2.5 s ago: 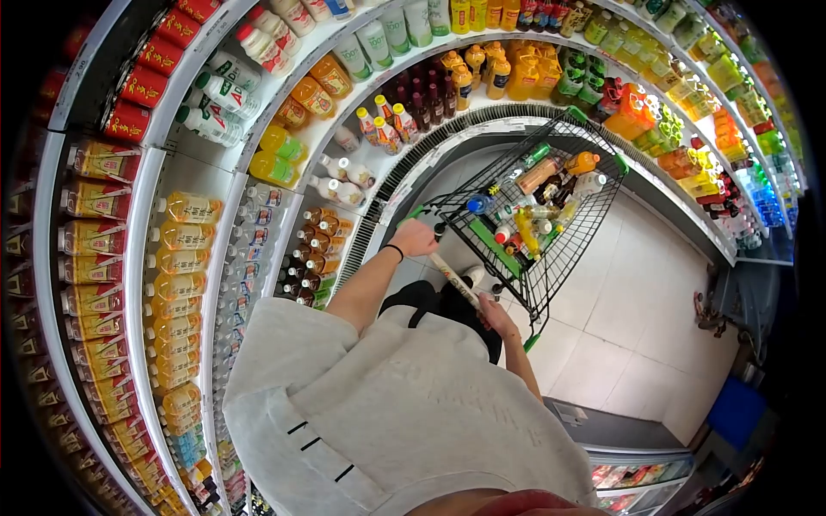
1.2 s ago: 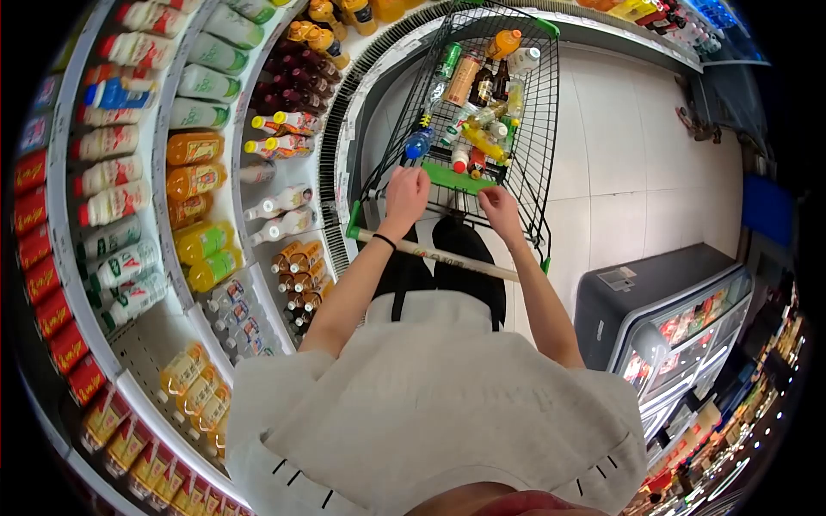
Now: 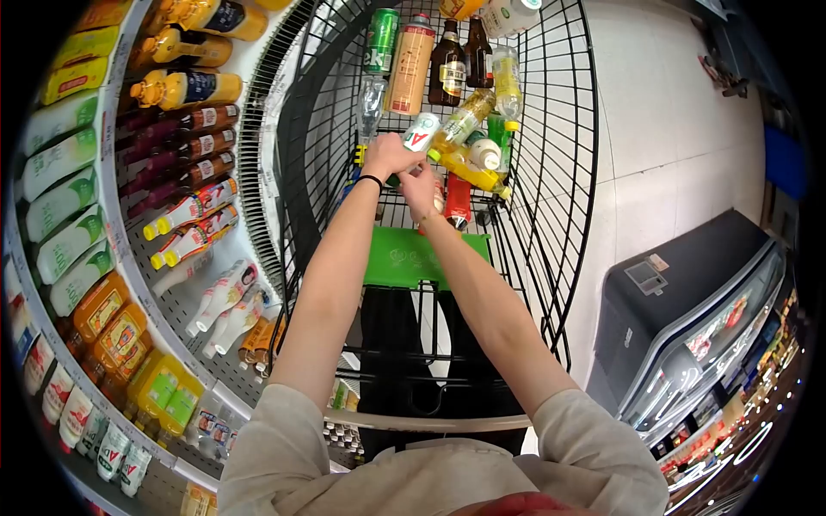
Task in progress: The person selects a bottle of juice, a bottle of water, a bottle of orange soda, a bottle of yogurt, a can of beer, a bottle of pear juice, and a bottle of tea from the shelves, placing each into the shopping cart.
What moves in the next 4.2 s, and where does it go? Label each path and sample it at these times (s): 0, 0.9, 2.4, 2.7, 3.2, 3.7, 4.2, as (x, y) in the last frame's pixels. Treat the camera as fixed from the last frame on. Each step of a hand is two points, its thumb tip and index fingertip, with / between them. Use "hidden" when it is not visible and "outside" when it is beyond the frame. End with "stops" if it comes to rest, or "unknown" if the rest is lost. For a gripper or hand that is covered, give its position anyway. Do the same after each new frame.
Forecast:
white AD milk bottle with green cap: (421, 133) (430, 348) (103, 463) (91, 448) (91, 442) stops
left hand: (422, 159)/(396, 148) (328, 362)/(376, 325) (125, 474)/(113, 482) (116, 468)/(106, 474) (113, 457)/(101, 454) (147, 427)/(129, 418) (320, 301)/(318, 291)
right hand: (394, 167)/(407, 162) (565, 412)/(552, 350) unknown

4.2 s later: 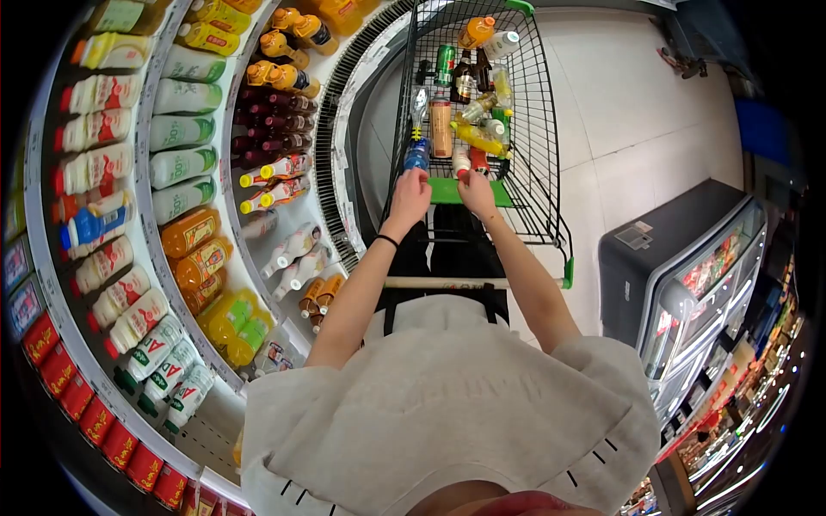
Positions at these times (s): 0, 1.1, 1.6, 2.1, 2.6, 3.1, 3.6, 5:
white yogurt bottle with red cap: (461, 159) (461, 156) (460, 156) (457, 156) (464, 172) (290, 248) (146, 300) (108, 259)
left hand: (424, 182)/(423, 176) (460, 167)/(455, 167) (463, 168)/(462, 169) (457, 187)/(440, 157) (455, 195)/(447, 164) (323, 282)/(298, 261) (180, 313)/(163, 306) (134, 251)/(118, 269)
right hand: (461, 181)/(465, 177) (460, 174)/(461, 164) (456, 171)/(458, 167) (464, 162)/(466, 147) (476, 166)/(487, 149) (232, 248)/(220, 198) (125, 332)/(110, 294) (114, 285)/(98, 272)

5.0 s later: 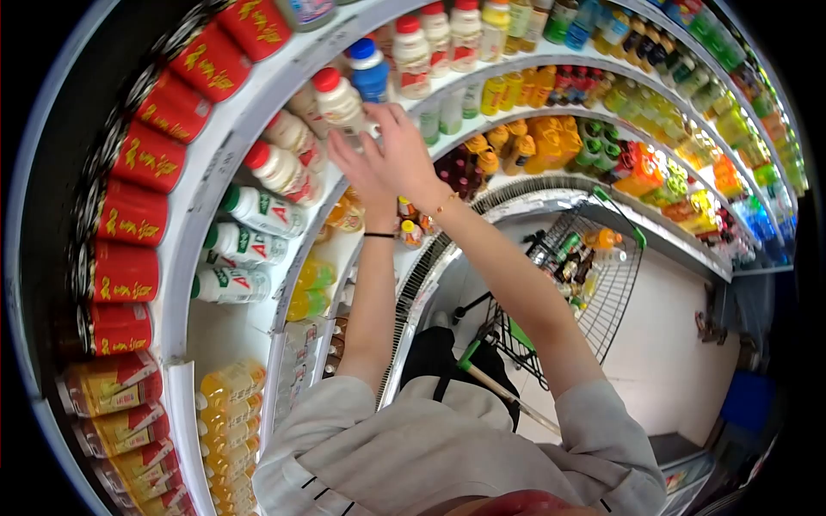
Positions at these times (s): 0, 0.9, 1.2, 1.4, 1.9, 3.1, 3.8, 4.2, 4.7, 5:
tall tan beer can with silver top: (544, 282) (544, 282) (545, 285) (542, 284) (544, 277) (554, 267) (570, 233) stops
left hand: (379, 143)/(354, 131) (551, 298)/(548, 294) (543, 290)/(538, 282) (542, 290)/(537, 280) (547, 287)/(537, 275) (562, 274)/(553, 263) (578, 238)/(571, 227) (576, 237)/(571, 221) (578, 237)/(572, 220) (575, 238)/(577, 217)
right hand: (366, 136)/(370, 109) (545, 320)/(547, 318) (531, 321)/(536, 317) (531, 315)/(540, 308) (528, 292)/(537, 295) (565, 263)/(563, 250) stops

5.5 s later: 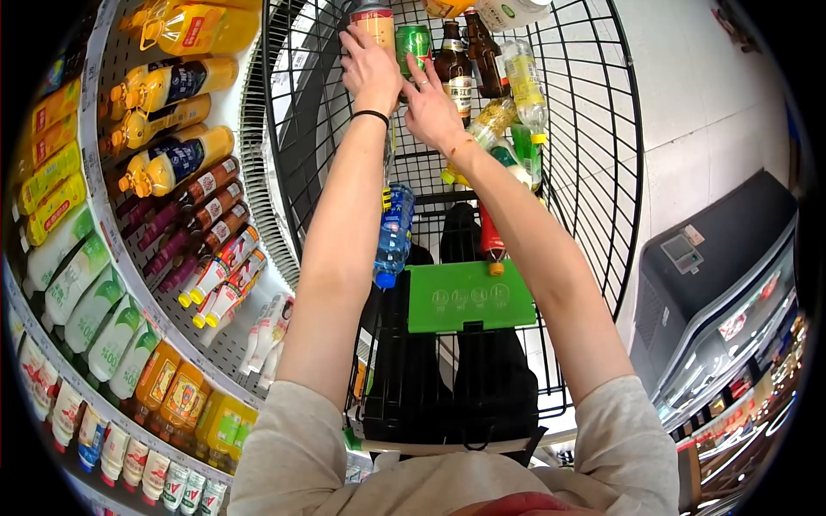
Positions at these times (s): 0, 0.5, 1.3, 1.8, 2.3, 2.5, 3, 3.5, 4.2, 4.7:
wire shopping cart with green trim: (449, 213) (449, 213) (397, 402) (401, 402) (392, 385) (393, 382) (401, 385) (405, 404) (415, 398) (454, 416)
left hand: (390, 48)/(349, 26) (423, 234)/(414, 238) (385, 452)/(371, 443) (381, 451)/(371, 443) (374, 440)/(362, 434) (368, 441)/(357, 435) (365, 448)/(354, 442) (360, 451)/(350, 445) (363, 452)/(352, 448) (368, 450)/(354, 444)
right hand: (413, 109)/(401, 75) (438, 244)/(433, 213) (497, 444)/(506, 441) (502, 432)/(516, 428) (494, 433)/(507, 429) (492, 429)/(504, 425) (490, 430)/(499, 429) (482, 436)/(491, 436) (471, 445)/(480, 446) (475, 445)/(481, 444)

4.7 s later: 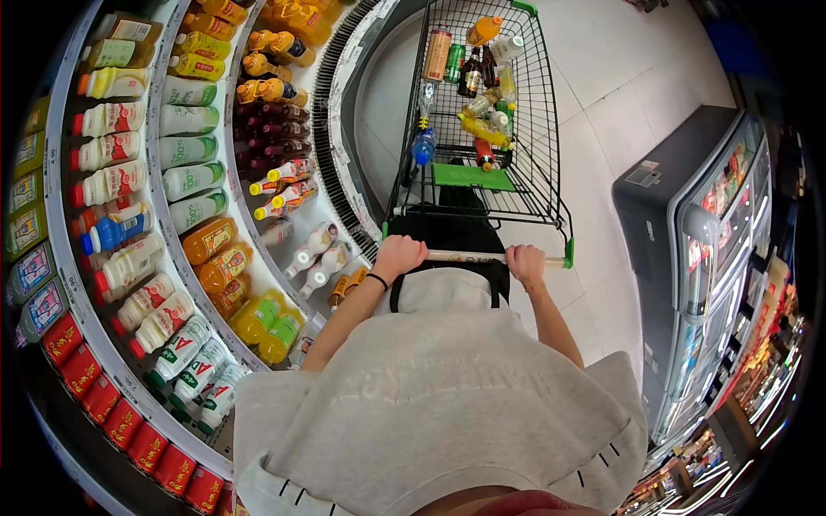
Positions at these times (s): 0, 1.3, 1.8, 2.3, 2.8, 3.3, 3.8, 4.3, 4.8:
wire shopping cart with green trim: (478, 121) (504, 80) (515, 67) (509, 56) (510, 51) (492, 24) (500, 31) stops
left hand: (425, 245)/(410, 255) (409, 129)/(396, 138) (394, 95)/(383, 103) (376, 71)/(371, 77) (364, 50)/(363, 52) (260, 117)/(269, 112) (229, 93)/(238, 80) (193, 64)/(199, 52) (211, 68)/(223, 54)
right hand: (511, 248)/(516, 259) (497, 177)/(500, 178) (479, 150)/(486, 160) (458, 126)/(467, 138) (446, 99)/(451, 112) (283, 48)/(285, 51) (199, 43)/(195, 35) (180, 72)/(181, 62) (193, 51)/(188, 41)

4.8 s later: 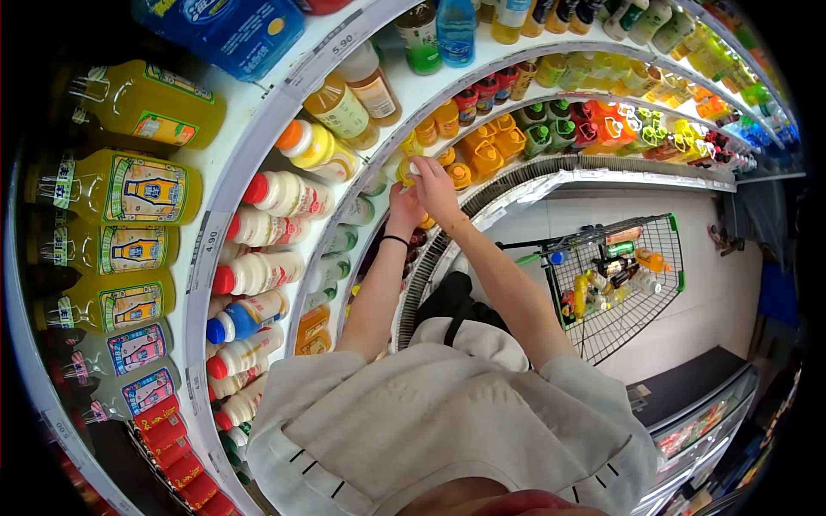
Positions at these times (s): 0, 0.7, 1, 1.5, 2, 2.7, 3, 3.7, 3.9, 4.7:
yellow pear juice bottle with white cap: (409, 172) (570, 287) (597, 303) (591, 292) (586, 274) (587, 277) (591, 274) (591, 269) (583, 266) (596, 308)
left hand: (401, 178)/(419, 171) (524, 283)/(539, 284) (558, 329)/(565, 310) (555, 330)/(546, 306) (552, 320)/(537, 284) (561, 335)/(551, 307) (563, 338)/(549, 296) (554, 304)/(550, 275) (549, 310)/(551, 274) (574, 312)/(585, 292)
right hand: (411, 176)/(413, 159) (616, 284)/(621, 269) (648, 287)/(645, 268) (642, 272)/(635, 251) (638, 242)/(623, 223) (635, 226)/(611, 195) (643, 218)/(615, 192) (649, 255)/(631, 202) (638, 241)/(618, 210) (616, 307)/(616, 306)

